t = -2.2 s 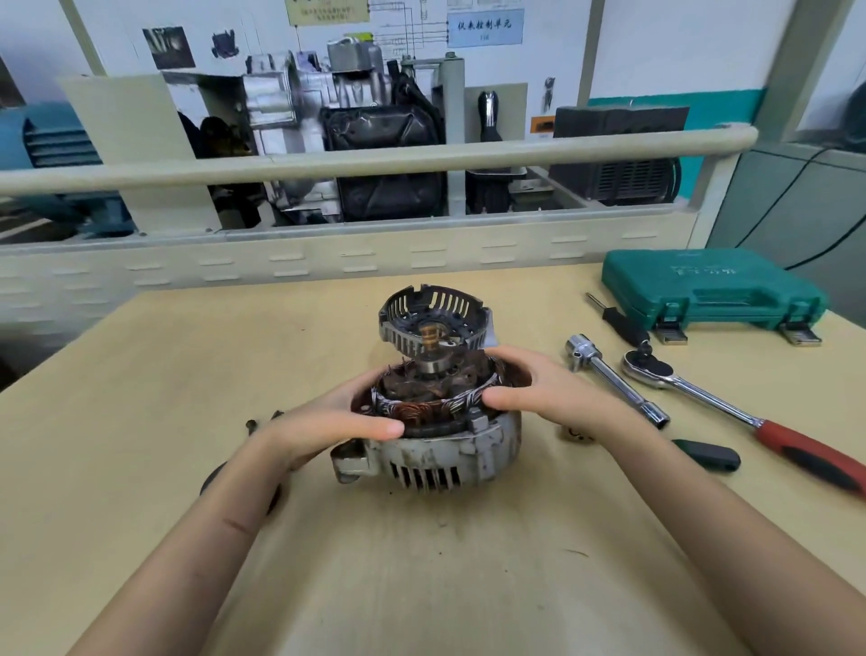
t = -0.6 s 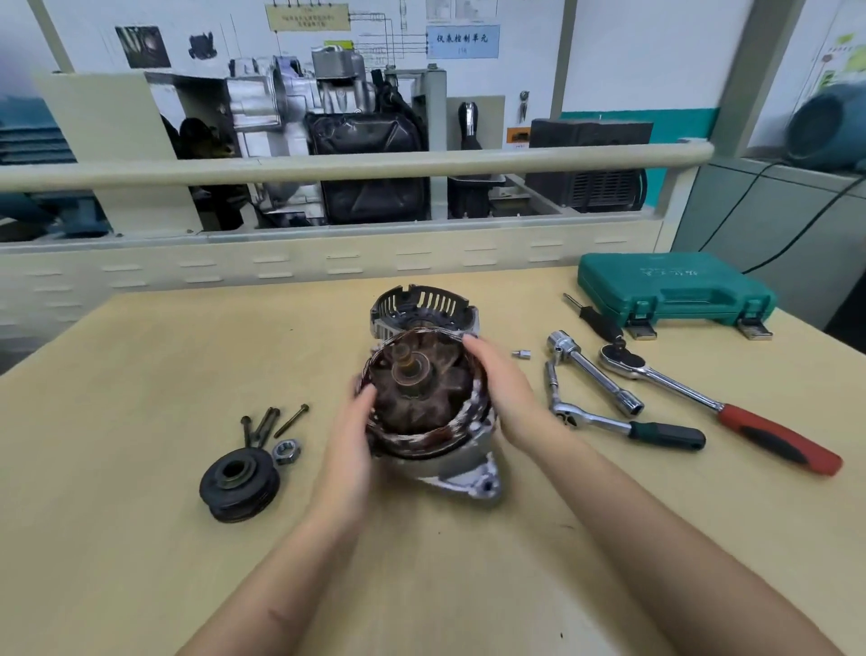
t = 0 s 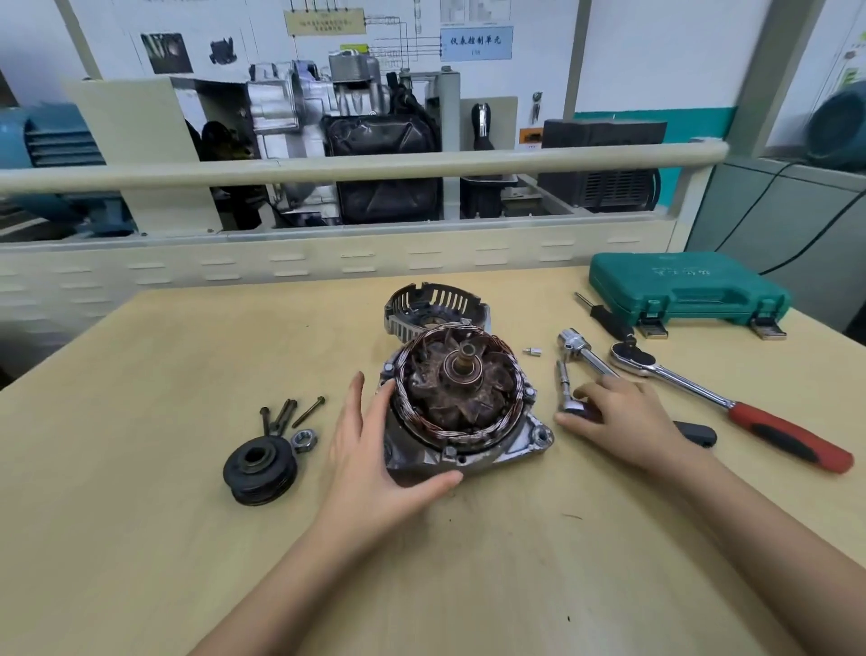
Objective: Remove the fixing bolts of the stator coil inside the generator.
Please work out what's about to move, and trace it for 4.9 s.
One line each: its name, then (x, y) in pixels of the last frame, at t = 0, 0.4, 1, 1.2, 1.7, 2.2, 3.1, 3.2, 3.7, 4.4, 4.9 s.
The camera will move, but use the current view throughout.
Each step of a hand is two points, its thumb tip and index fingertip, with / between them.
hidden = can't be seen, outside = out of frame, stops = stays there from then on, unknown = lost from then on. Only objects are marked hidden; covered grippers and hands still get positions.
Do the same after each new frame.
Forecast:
generator housing with stator and rotor: (457, 402) (463, 397) (465, 399) (465, 398) (464, 398) (464, 398) (456, 395) (456, 395) (456, 395) (477, 395) (475, 396)
green-handled ratchet wrench: (609, 418) (618, 353) (612, 325) (602, 321) (603, 316) (596, 324) (597, 325) (607, 319) (602, 324) (589, 324) (606, 321)
left hand: (462, 484)/(401, 373) (478, 469)/(416, 354) (475, 468)/(416, 355) (473, 466)/(415, 354) (473, 466)/(416, 356) (474, 467)/(415, 357) (558, 355)/(548, 316) (572, 390)/(554, 310) (566, 347)/(554, 358) (513, 379)/(425, 297) (481, 377)/(444, 331)
right hand: (556, 405)/(573, 394) (602, 352)/(605, 359) (574, 337)/(578, 334) (561, 335)/(568, 328) (562, 329)/(570, 332) (559, 348)/(534, 324) (553, 351)/(532, 327) (559, 348)/(530, 319) (579, 350)/(558, 330) (529, 335)/(575, 335) (556, 337)/(604, 339)

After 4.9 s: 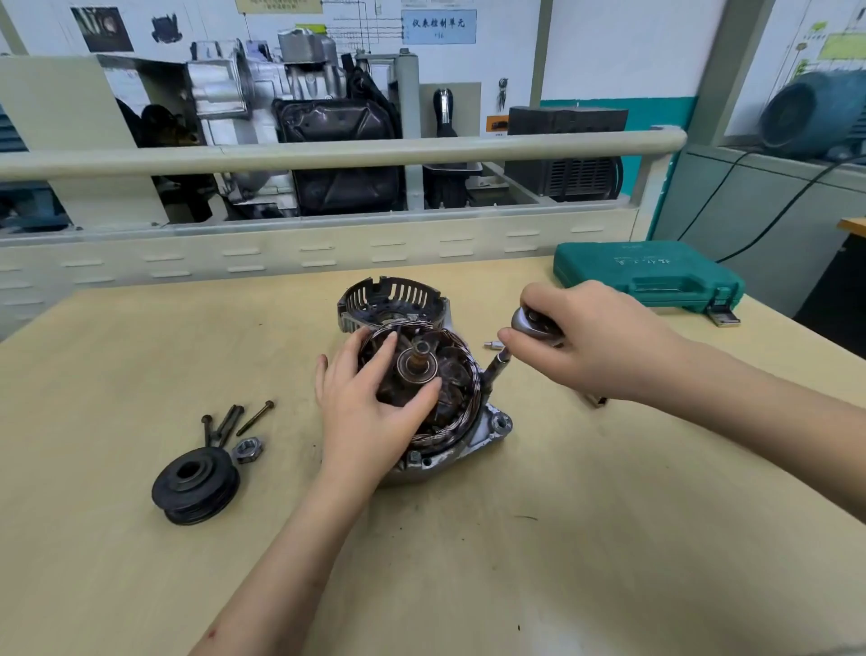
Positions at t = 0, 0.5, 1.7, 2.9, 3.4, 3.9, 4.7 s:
generator housing with stator and rotor: (419, 400) (418, 399) (411, 407) stops
green-handled ratchet wrench: (536, 323) (522, 319) (491, 354) (480, 353) (501, 339) (502, 339) (499, 329)
left hand: (432, 377)/(393, 330) (350, 356)/(374, 361) (493, 390)/(480, 388) (490, 388)/(468, 393) (499, 380)/(471, 391) stops
right hand: (502, 335)/(551, 336) (493, 327)/(536, 330) (462, 370)/(468, 341) (453, 380)/(485, 333) (458, 364)/(514, 322) (464, 365)/(501, 321) (472, 356)/(505, 316)

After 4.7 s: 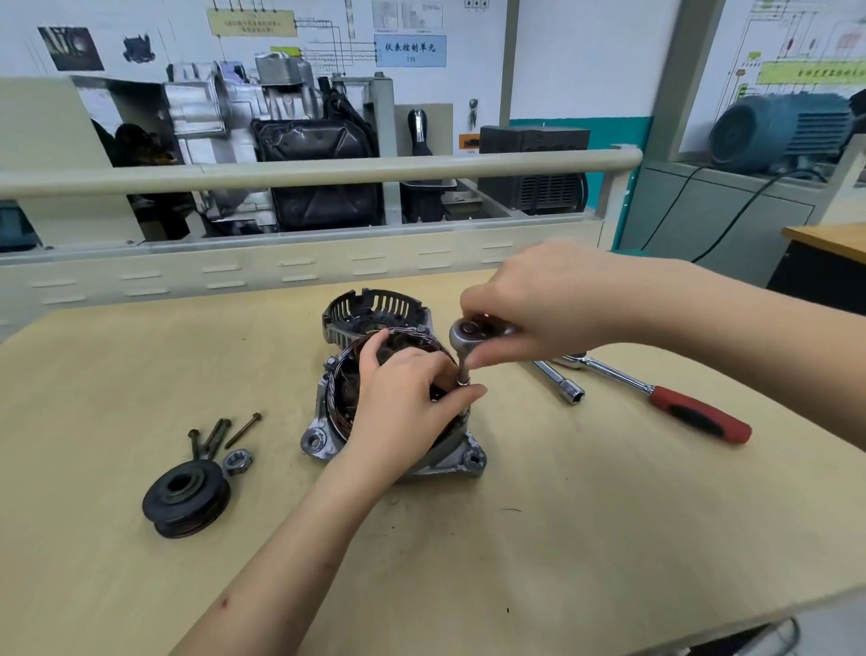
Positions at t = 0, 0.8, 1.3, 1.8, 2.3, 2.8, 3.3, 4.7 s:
left hand: (479, 383)/(455, 391) (474, 383)/(454, 397) (472, 380)/(454, 385) (473, 369)/(447, 381) (481, 375)/(456, 382) (482, 374)/(461, 377) (477, 372)/(465, 375) (479, 379)/(469, 372)
right hand: (455, 357)/(484, 320) (462, 356)/(456, 329) (460, 350)/(489, 320) (448, 360)/(484, 322) (450, 354)/(501, 319) (454, 350)/(488, 320) (463, 348)/(470, 326) (472, 349)/(468, 334)

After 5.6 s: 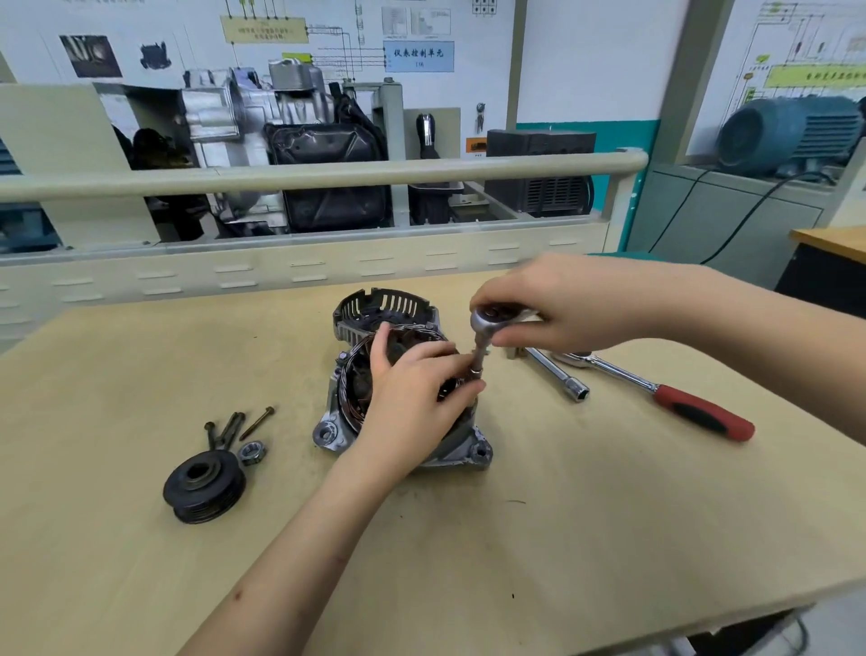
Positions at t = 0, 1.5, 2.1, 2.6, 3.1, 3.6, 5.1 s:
right hand: (480, 337)/(479, 326) (459, 350)/(512, 326) (472, 345)/(488, 332) (482, 352)/(478, 338) (478, 346)/(480, 330) (466, 348)/(498, 324) (466, 337)/(496, 323)

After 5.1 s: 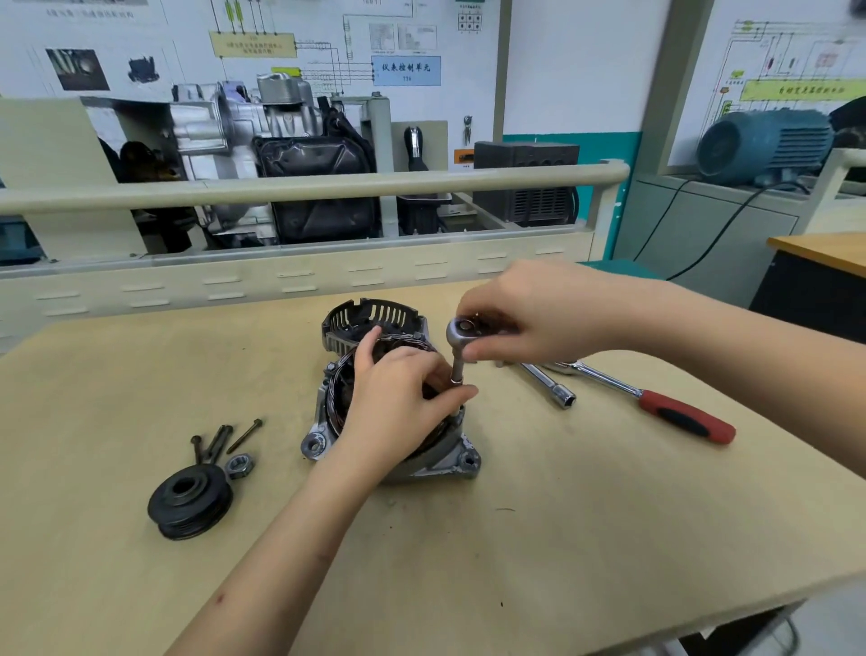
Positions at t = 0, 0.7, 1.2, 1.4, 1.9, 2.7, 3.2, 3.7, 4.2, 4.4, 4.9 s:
green-handled ratchet wrench: (472, 329) (473, 329) (568, 328) (572, 324) (608, 340) (634, 354) (604, 353) (600, 352) (653, 350) (666, 352) (592, 356)
long dark stator bolt: hidden hidden hidden hidden (477, 405) (595, 485) (595, 485) (595, 485) (646, 466) (635, 463) (421, 563)
left hand: (472, 378)/(448, 383) (476, 375)/(447, 388) (467, 399)/(468, 387) (470, 388)/(463, 381) (475, 406)/(466, 398) (553, 555)/(544, 477) (532, 537)/(531, 500) (539, 518)/(531, 483) (611, 445)/(634, 439) (602, 437)/(608, 437) (430, 534)/(427, 530)
right hand: (452, 347)/(481, 333) (447, 346)/(482, 326) (543, 320)/(540, 323) (548, 314)/(545, 315) (583, 322)/(576, 324) (609, 333)/(599, 335) (578, 334)/(574, 334) (577, 337)/(567, 331) (627, 332)/(615, 328) (643, 333)/(629, 330) (559, 335)/(546, 326)

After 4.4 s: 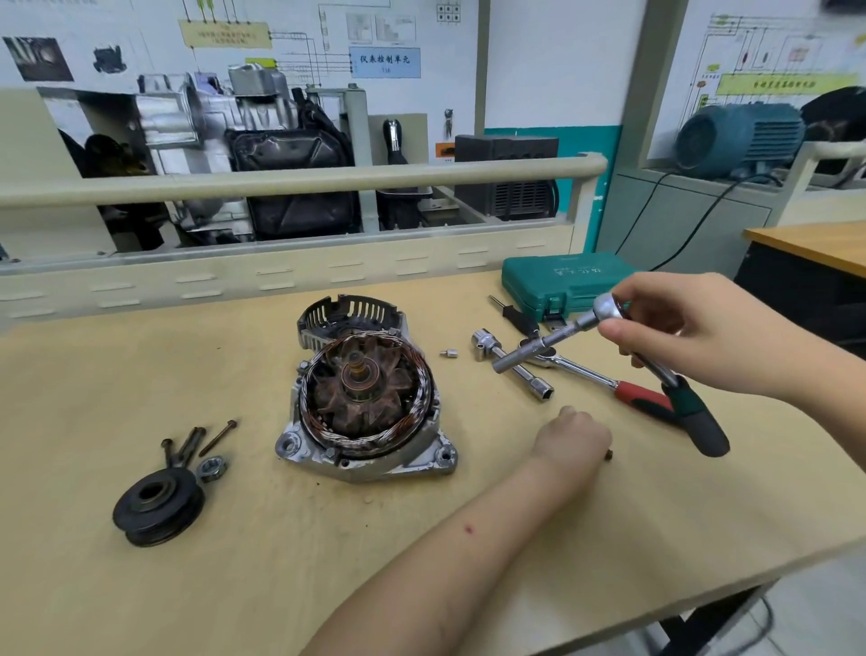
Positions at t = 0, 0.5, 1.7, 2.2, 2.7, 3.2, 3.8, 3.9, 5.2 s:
green-handled ratchet wrench: (632, 344) (558, 349) (414, 261) (394, 265) (388, 267) (371, 261) (373, 259) (375, 260) (405, 271)
long dark stator bolt: (606, 454) (386, 564) (223, 484) (223, 484) (223, 484) (223, 484) (223, 484) (223, 484) hidden
left hand: (578, 429)/(585, 428) (406, 532)/(403, 527) (304, 352)/(304, 350) (396, 303)/(394, 310) (410, 329)/(371, 354) (386, 325)/(350, 358) (286, 394)/(283, 390) (295, 388)/(321, 398) (330, 334)/(357, 348)
right hand: (609, 325)/(598, 322) (524, 328)/(515, 319) (402, 277)/(399, 263) (370, 272)/(397, 260) (360, 276)/(389, 271) (339, 275)/(377, 267) (344, 264)/(384, 266) (344, 269)/(385, 271) (388, 287)/(410, 273)

